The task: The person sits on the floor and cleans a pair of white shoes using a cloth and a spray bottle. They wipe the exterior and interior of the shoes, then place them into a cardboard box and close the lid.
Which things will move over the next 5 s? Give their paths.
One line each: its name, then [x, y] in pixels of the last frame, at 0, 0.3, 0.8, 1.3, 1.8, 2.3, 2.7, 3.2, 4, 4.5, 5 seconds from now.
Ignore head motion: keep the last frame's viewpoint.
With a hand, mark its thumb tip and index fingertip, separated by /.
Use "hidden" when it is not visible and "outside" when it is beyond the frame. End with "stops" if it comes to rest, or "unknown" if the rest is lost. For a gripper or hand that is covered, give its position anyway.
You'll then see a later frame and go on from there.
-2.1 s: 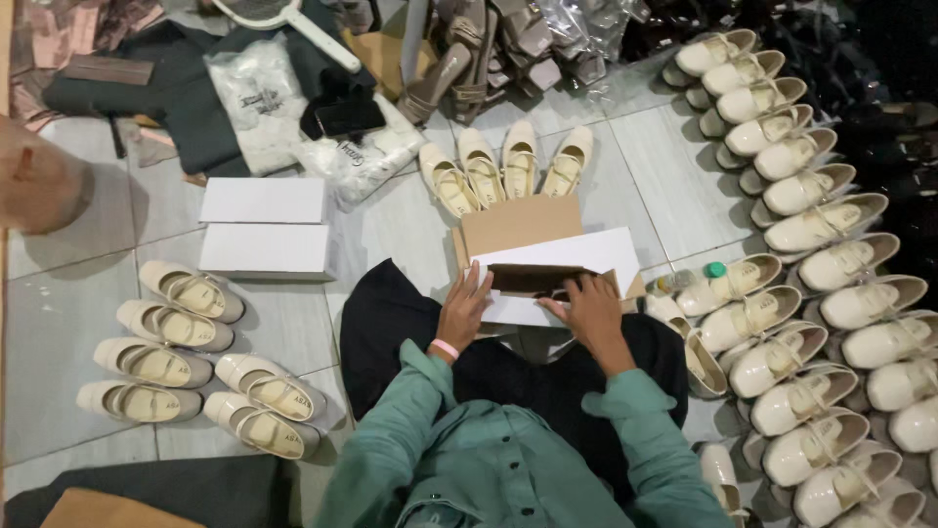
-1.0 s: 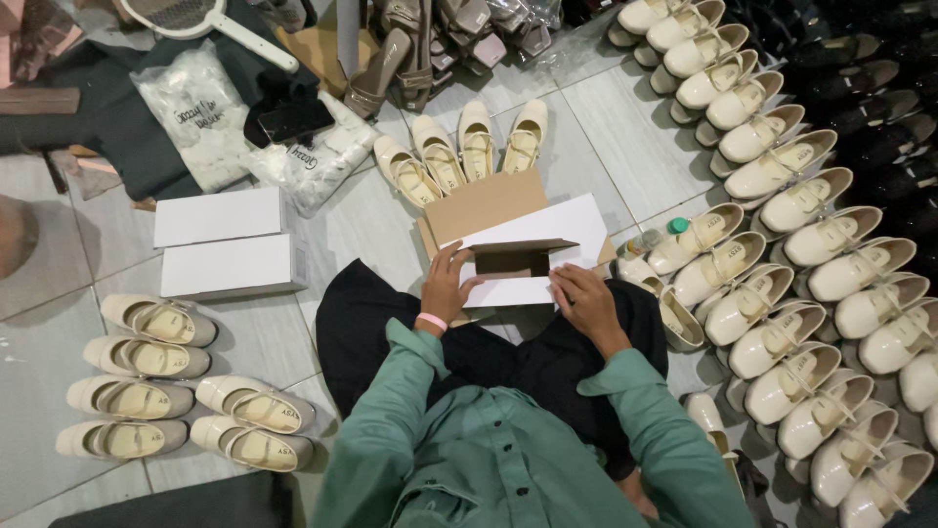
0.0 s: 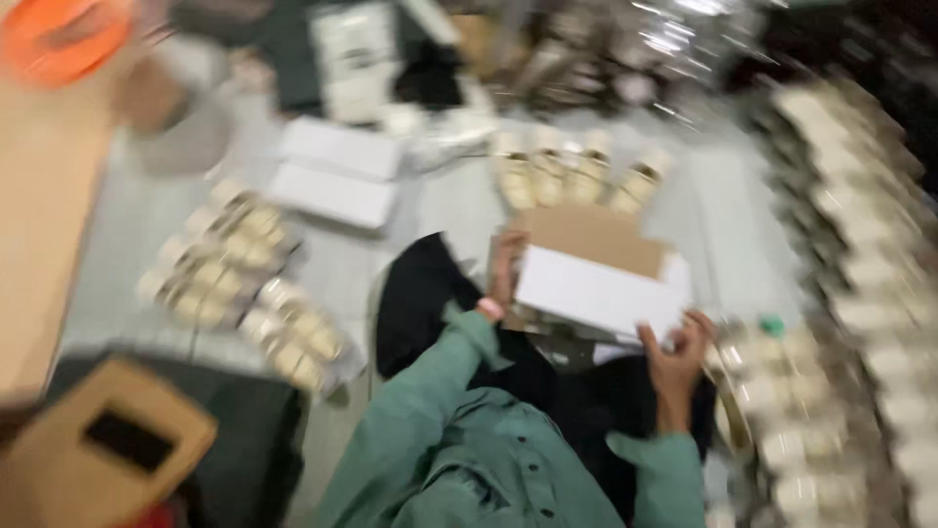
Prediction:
white cardboard shoe box: [598, 298] [513, 300] [597, 289] stops
cream Mary Jane shoe: [283, 352] [283, 352] [295, 322] [487, 290] [510, 299] [471, 301] [461, 316] [511, 323] [509, 336] [513, 350] [520, 370]
cream Mary Jane shoe: [311, 326] [311, 326] [309, 290] [536, 296] [573, 307] [577, 314] [593, 296] [550, 303] [555, 321] [569, 320] [570, 366]
left hand: [510, 239]/[523, 229] [421, 242]/[431, 242] [318, 330]/[308, 326] [448, 386]/[451, 368] [446, 386]/[438, 303] [447, 365]/[432, 291] [407, 285]/[446, 266] [456, 278]/[499, 263] [482, 325]/[512, 253] [468, 320]/[533, 254] [485, 324]/[549, 305]
right hand: [641, 324]/[672, 328] [577, 326]/[582, 302] [437, 340]/[437, 324] [560, 313]/[511, 274] [619, 328]/[554, 288] [626, 332]/[582, 276] [612, 301]/[599, 282] [552, 305]/[550, 289] [580, 341]/[571, 299] [544, 426]/[519, 349] [586, 325]/[595, 242]

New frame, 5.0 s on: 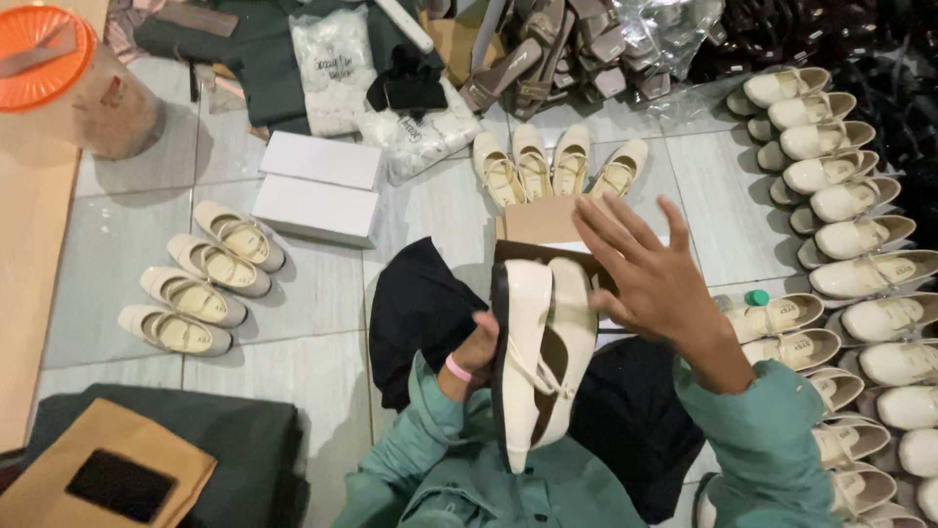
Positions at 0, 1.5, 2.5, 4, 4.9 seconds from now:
cream Mary Jane shoe: [566, 349] [553, 351] [560, 352] [542, 356] [543, 377]
left hand: [481, 315]/[541, 289] [477, 278]/[553, 280] [496, 294]/[554, 306] [476, 308]/[523, 327] [518, 300]/[538, 303]
right hand: [581, 302]/[581, 220] [607, 388]/[583, 343] [644, 368]/[624, 312] [600, 395]/[567, 361] outside

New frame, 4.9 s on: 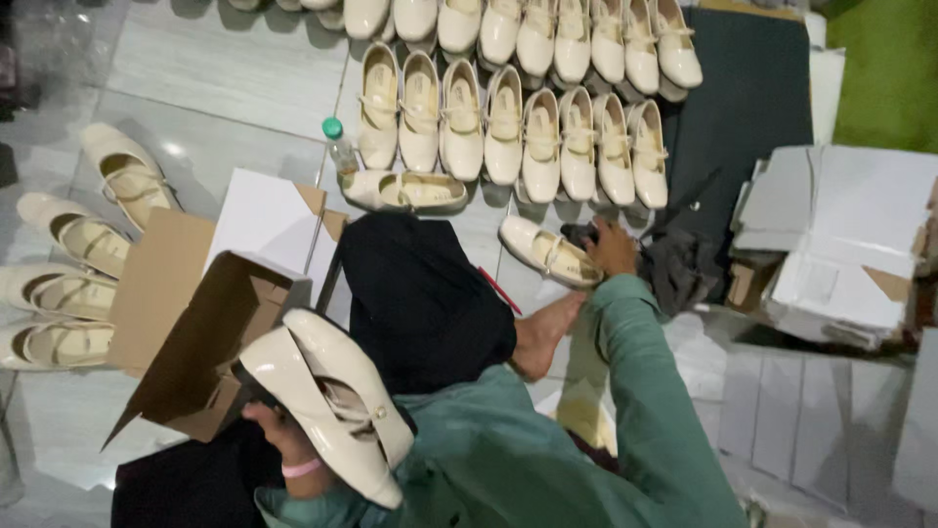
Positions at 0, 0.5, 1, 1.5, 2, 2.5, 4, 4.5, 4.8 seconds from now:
cream Mary Jane shoe: [315, 422] [366, 343] [355, 357] [355, 379] [339, 375] [322, 385] [316, 458] [333, 424] [291, 457]
cream Mary Jane shoe: [355, 384] [402, 314] [381, 317] [373, 337] [351, 325] [326, 331] [313, 396] [349, 374] [314, 407]
dark grey cloth: [674, 267] [655, 265] [505, 220] [405, 162] [409, 166] [382, 171] [336, 312] [315, 300] [312, 308]
small clear bottle with green cap and yellow label: [340, 150] [340, 150] [340, 150] [312, 132] [350, 132] [347, 95] [240, 248] stops
left hand: [244, 408]/[267, 364] [318, 305]/[360, 284] [288, 324]/[327, 294] [279, 359]/[318, 324] [253, 371]/[290, 330] [233, 390]/[271, 340] [231, 457]/[242, 380] [260, 408]/[295, 353] [204, 443]/[243, 379]
right hand: [583, 238]/[594, 219] [599, 305]/[597, 296] [431, 153]/[419, 149] [300, 148]/[334, 128] [328, 120]/[354, 101] [375, 103]/[378, 85] [360, 402]/[326, 411] [328, 377]/[302, 382] [327, 326]/[293, 325]

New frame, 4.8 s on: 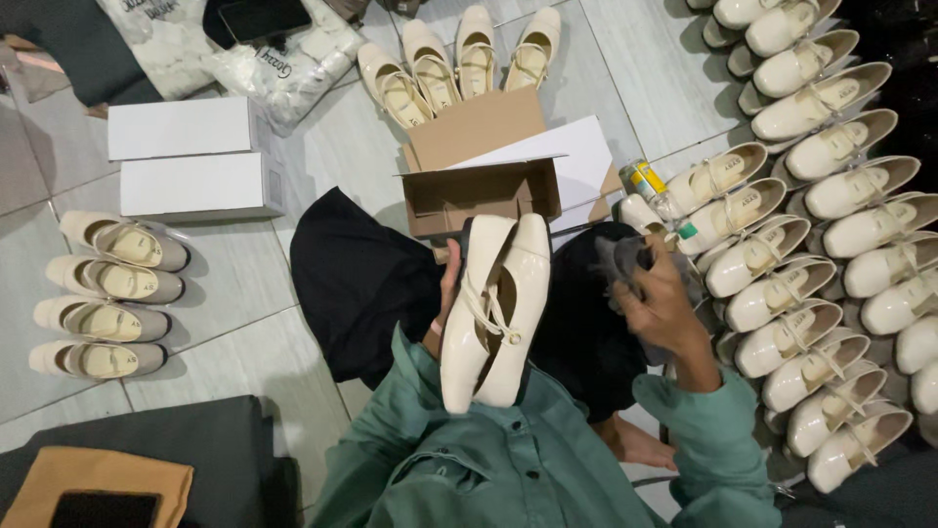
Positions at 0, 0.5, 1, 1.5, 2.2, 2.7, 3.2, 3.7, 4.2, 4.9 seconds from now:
cream Mary Jane shoe: [472, 314] [481, 316] [476, 315] [484, 322] [492, 298] [498, 300] [509, 286] [523, 278] [516, 301] [577, 342]
cream Mary Jane shoe: [519, 308] [526, 305] [524, 306] [532, 313] [539, 291] [545, 290] [552, 267] [557, 249] [519, 261] [583, 312]
dark grey cloth: [633, 271] [639, 294] [637, 301] [646, 283] [667, 408] [617, 371] [695, 436] hidden hidden [830, 500]
left hand: [452, 247]/[511, 244] [455, 242]/[503, 250] [454, 243]/[498, 255] [464, 257]/[504, 256] [466, 229]/[522, 231] [471, 228]/[523, 236] [475, 230]/[515, 225] [469, 246]/[489, 209] [441, 331]/[433, 217] [520, 349]/[523, 277]
right hand: [610, 287]/[600, 263] [583, 349]/[561, 337] [575, 359]/[559, 346] [580, 301]/[576, 289] [627, 436]/[632, 434] [572, 412]/[560, 394] [669, 456]/[687, 450] [562, 385]/[632, 279] [592, 338]/[601, 239] [621, 376]/[637, 298]

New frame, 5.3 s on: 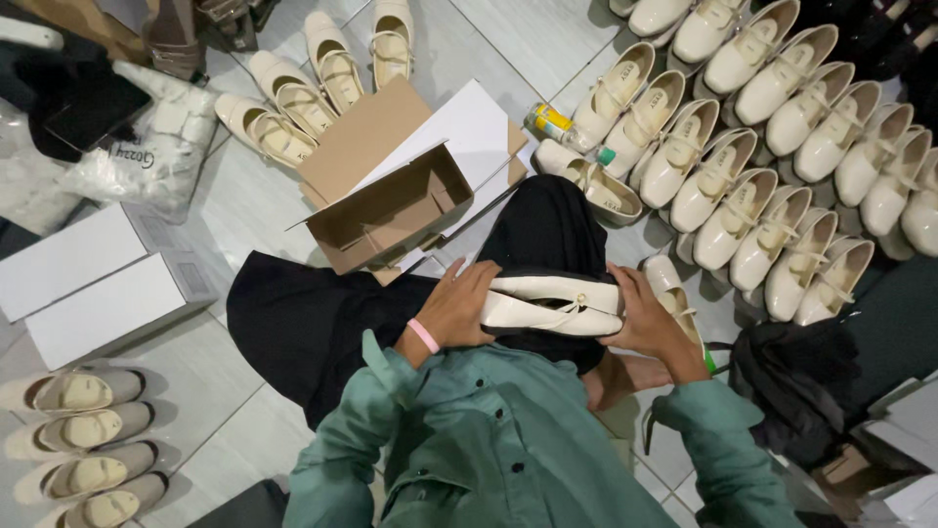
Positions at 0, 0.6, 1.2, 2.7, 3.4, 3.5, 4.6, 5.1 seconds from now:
cream Mary Jane shoe: [548, 318] [479, 290] [425, 322] [423, 302] [423, 300] [420, 294] [393, 272] [381, 232]
cream Mary Jane shoe: [553, 290] [476, 242] [434, 268] [399, 267] [401, 264] [398, 261] [382, 237] [366, 200]
left hand: [494, 335]/[497, 264] [405, 318]/[347, 252] [361, 290]/[349, 255] [302, 275]/[380, 307] [307, 279]/[372, 323] [307, 277]/[376, 320] [354, 332]/[322, 270] [342, 277]/[300, 220]
right hand: [600, 337]/[608, 261] [555, 264]/[598, 183] [519, 255]/[505, 187] [499, 282]/[470, 196] [504, 283]/[472, 188] [501, 283]/[470, 191] [485, 246]/[499, 167] [471, 204]/[436, 140]

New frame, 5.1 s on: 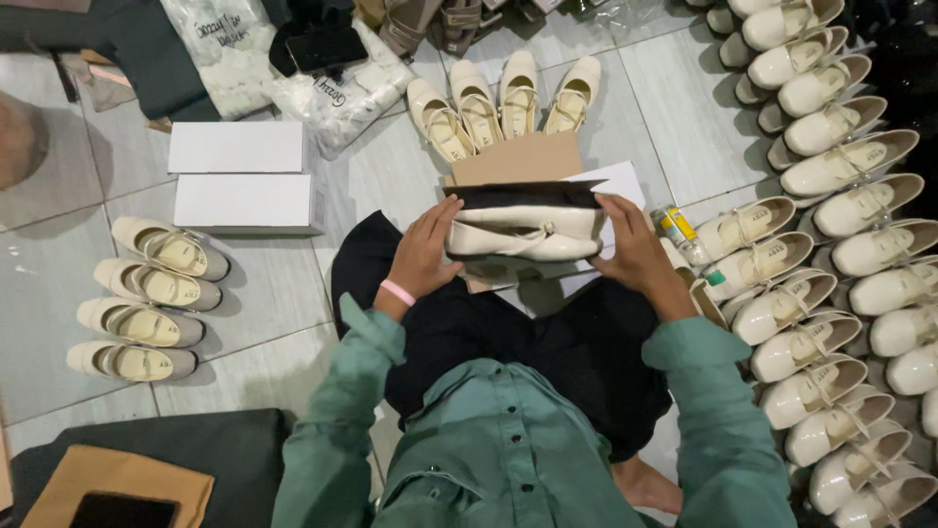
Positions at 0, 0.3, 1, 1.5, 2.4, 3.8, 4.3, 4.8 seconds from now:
white cardboard shoe box: [525, 232] [525, 232] [525, 239] [518, 243] [527, 235] [514, 232] [521, 241] [499, 214]
left hand: [457, 266]/[458, 205] [472, 269]/[460, 209] [470, 263]/[462, 228] [447, 256]/[442, 231] [478, 258]/[458, 214] [485, 271]/[492, 258] [490, 276]/[499, 256] [455, 273]/[423, 257]
right hand: [594, 261]/[600, 197] [579, 259]/[588, 200] [562, 254]/[582, 207] [590, 264]/[593, 227] [564, 250]/[587, 215] [542, 272]/[523, 244] [558, 265]/[535, 252] [520, 250]/[506, 166]

